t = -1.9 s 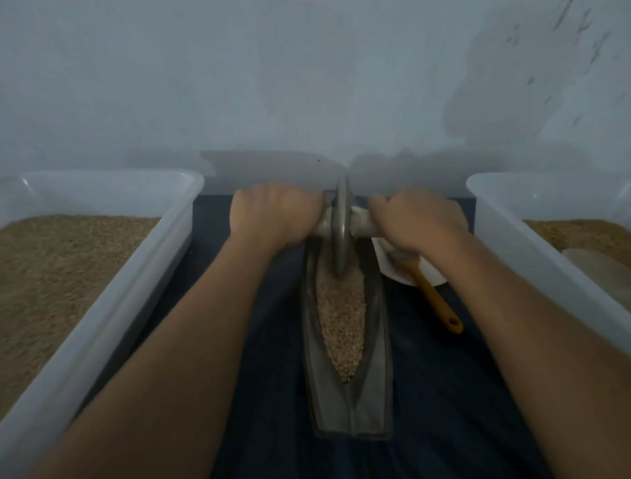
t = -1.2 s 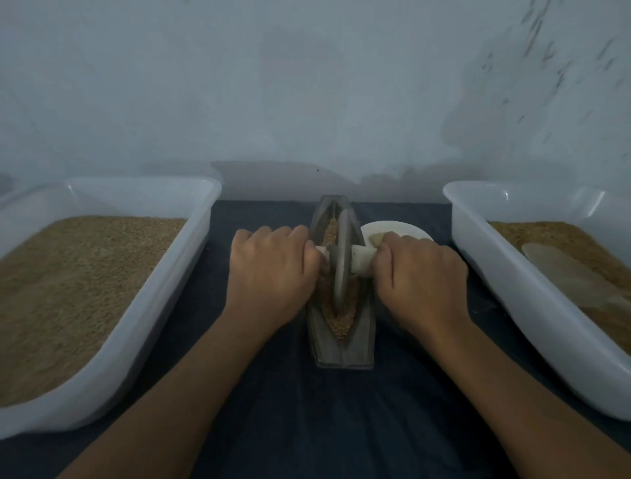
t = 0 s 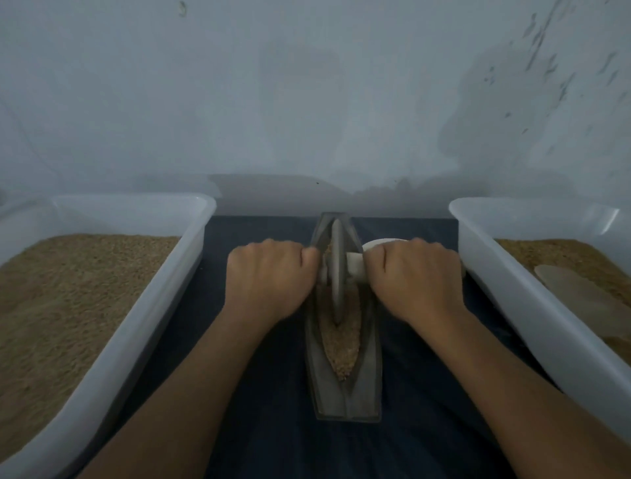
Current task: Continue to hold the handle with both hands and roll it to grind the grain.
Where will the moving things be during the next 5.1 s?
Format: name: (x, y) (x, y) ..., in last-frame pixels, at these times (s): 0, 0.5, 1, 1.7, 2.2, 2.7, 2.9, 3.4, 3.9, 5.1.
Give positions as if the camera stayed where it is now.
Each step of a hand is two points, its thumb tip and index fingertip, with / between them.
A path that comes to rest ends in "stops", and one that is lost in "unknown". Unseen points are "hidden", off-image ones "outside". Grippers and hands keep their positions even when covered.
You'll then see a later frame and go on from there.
metal grinding wheel with handle: (338, 268) (333, 244) (345, 283) (333, 262) (336, 288) (334, 240) (339, 268) (346, 285) (330, 246) (334, 253)
left hand: (298, 258)/(290, 270) (307, 232)/(297, 238) (304, 263)/(294, 287) (302, 252)/(299, 258) (299, 270)/(284, 294) (308, 231)/(296, 237) (302, 263)/(293, 270) (306, 266)/(294, 289) (306, 231)/(293, 239) (309, 234)/(293, 245)
right hand: (380, 246)/(392, 279) (363, 215)/(379, 238) (394, 264)/(401, 296) (373, 237)/(387, 263) (388, 261)/(399, 296) (363, 222)/(376, 239) (379, 248)/(391, 275) (390, 265)/(400, 297) (360, 218)/(376, 239) (368, 224)/(382, 252)

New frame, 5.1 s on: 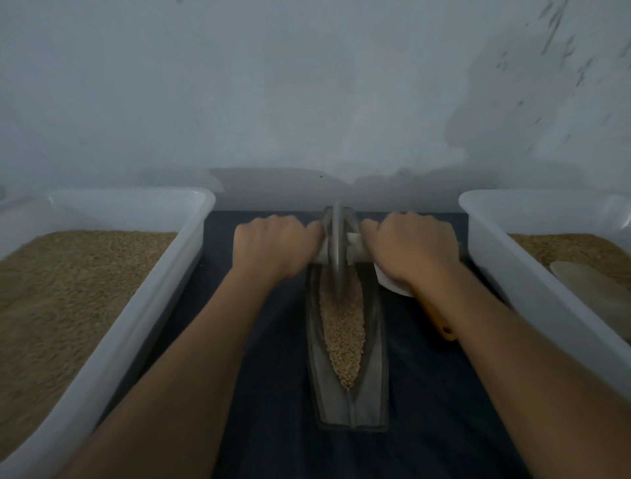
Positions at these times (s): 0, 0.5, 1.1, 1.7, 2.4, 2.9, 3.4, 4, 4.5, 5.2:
metal grinding wheel with handle: (338, 249) (350, 291) (336, 235) (341, 286) (342, 252) (339, 286) (340, 232) (343, 293) (345, 231) (337, 292)
left hand: (311, 230)/(295, 241) (309, 265)/(296, 294) (306, 228)/(302, 228) (303, 269)/(290, 296) (313, 235)/(296, 244) (302, 269)/(289, 295) (318, 218)/(309, 238) (298, 275)/(288, 304) (313, 214)/(301, 219) (297, 275)/(289, 303)
right hand: (374, 219)/(389, 248) (400, 270)/(407, 302) (373, 226)/(378, 237) (390, 256)/(403, 293) (379, 228)/(385, 247) (390, 258)/(400, 296) (370, 225)/(377, 240) (392, 263)/(403, 299) (374, 212)/(383, 231) (388, 264)/(396, 288)

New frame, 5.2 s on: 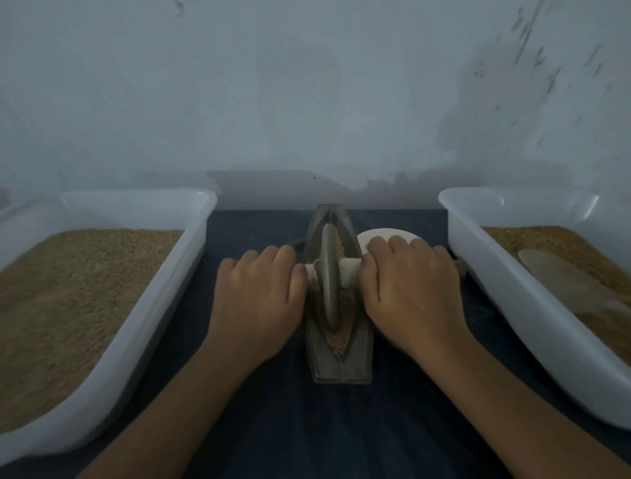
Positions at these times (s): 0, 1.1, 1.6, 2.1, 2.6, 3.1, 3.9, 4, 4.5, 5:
metal grinding wheel with handle: (329, 276) (338, 272) (326, 222) (329, 256) (329, 237) (326, 237) (331, 230) (331, 224) (332, 264) (328, 236)
left hand: (294, 262)/(288, 286) (300, 258)/(291, 280) (300, 222)/(293, 230) (302, 240)/(291, 255) (299, 221)/(290, 228) (303, 225)/(293, 233) (304, 220)/(290, 224) (303, 222)/(294, 231) (300, 251)/(287, 270) (307, 222)/(295, 232)
right hand: (372, 249)/(380, 271) (378, 250)/(384, 277) (355, 202)/(360, 217) (367, 230)/(383, 261) (358, 204)/(375, 229) (355, 206)/(370, 231) (361, 206)/(370, 225) (362, 213)/(364, 224) (374, 244)/(383, 271) (357, 207)/(373, 229)

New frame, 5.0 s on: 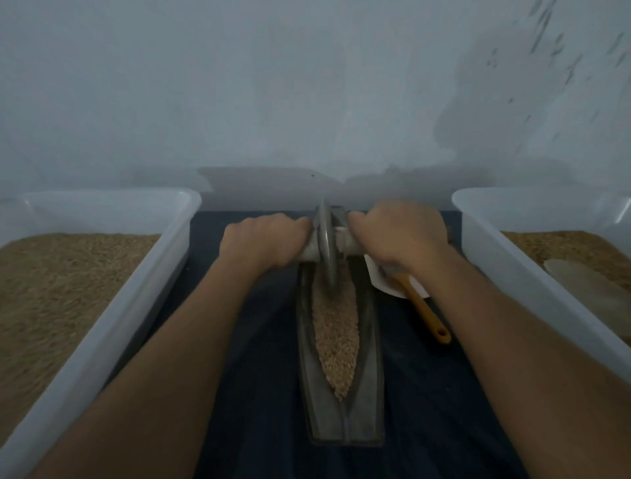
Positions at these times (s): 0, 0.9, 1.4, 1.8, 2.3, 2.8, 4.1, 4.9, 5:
metal grinding wheel with handle: (326, 243) (332, 289) (332, 230) (346, 287) (332, 245) (328, 261) (334, 279) (335, 226) (332, 238)
left hand: (303, 228)/(289, 238) (293, 275)/(278, 302) (303, 218)/(292, 223) (303, 263)/(288, 290) (306, 220)/(285, 234) (296, 251)/(287, 261) (296, 262)/(281, 283) (318, 216)/(303, 236) (309, 226)/(298, 236)
right hand: (360, 211)/(377, 236) (380, 258)/(388, 294) (361, 203)/(375, 228) (396, 265)/(402, 303) (364, 216)/(382, 242) (368, 232)/(389, 267) (379, 250)/(390, 287) (354, 209)/(365, 232) (355, 211)/(372, 236)

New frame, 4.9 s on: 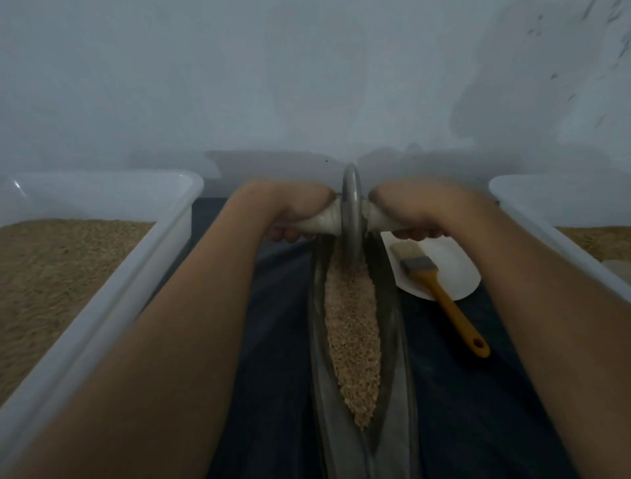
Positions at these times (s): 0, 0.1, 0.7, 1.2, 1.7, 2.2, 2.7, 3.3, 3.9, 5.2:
metal grinding wheel with handle: (352, 216) (349, 229) (361, 274) (344, 216) (345, 307) (344, 216) (356, 300) (349, 215) (353, 271) (347, 212)
left hand: (333, 204)/(315, 227) (322, 216)/(309, 227) (323, 257)/(295, 269) (314, 207)/(303, 219) (306, 290)/(281, 328) (314, 195)/(304, 205) (323, 293)/(292, 310) (317, 189)/(302, 205) (314, 250)/(294, 274) (317, 196)/(300, 205)
right hand: (374, 197)/(385, 224) (376, 199)/(395, 229) (416, 250)/(424, 286) (372, 202)/(388, 224) (411, 271)/(421, 304) (384, 177)/(395, 197) (410, 274)/(421, 314) (388, 183)/(396, 214) (396, 238)/(410, 279) (382, 190)/(389, 212)

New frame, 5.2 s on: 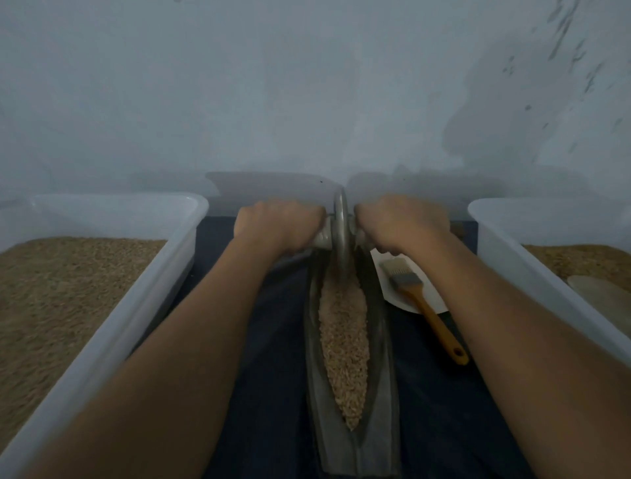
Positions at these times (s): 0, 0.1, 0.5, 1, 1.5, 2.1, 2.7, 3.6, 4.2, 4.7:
metal grinding wheel with handle: (341, 232) (347, 243) (336, 310) (334, 233) (351, 304) (341, 242) (349, 285) (344, 301) (339, 252) (347, 301)
left hand: (314, 218)/(297, 225) (319, 217)/(302, 228) (299, 297)/(287, 327) (308, 213)/(293, 225) (308, 287)/(290, 318) (319, 217)/(295, 238) (307, 278)/(283, 283) (297, 286)/(283, 316) (317, 232)/(295, 239) (301, 279)/(283, 310)
right hand: (373, 212)/(380, 232) (377, 218)/(389, 242) (384, 285)/(395, 313) (361, 202)/(379, 230) (392, 282)/(398, 313) (362, 214)/(381, 247) (385, 257)/(402, 288) (386, 269)/(402, 308) (369, 228)/(381, 246) (392, 266)/(401, 309)

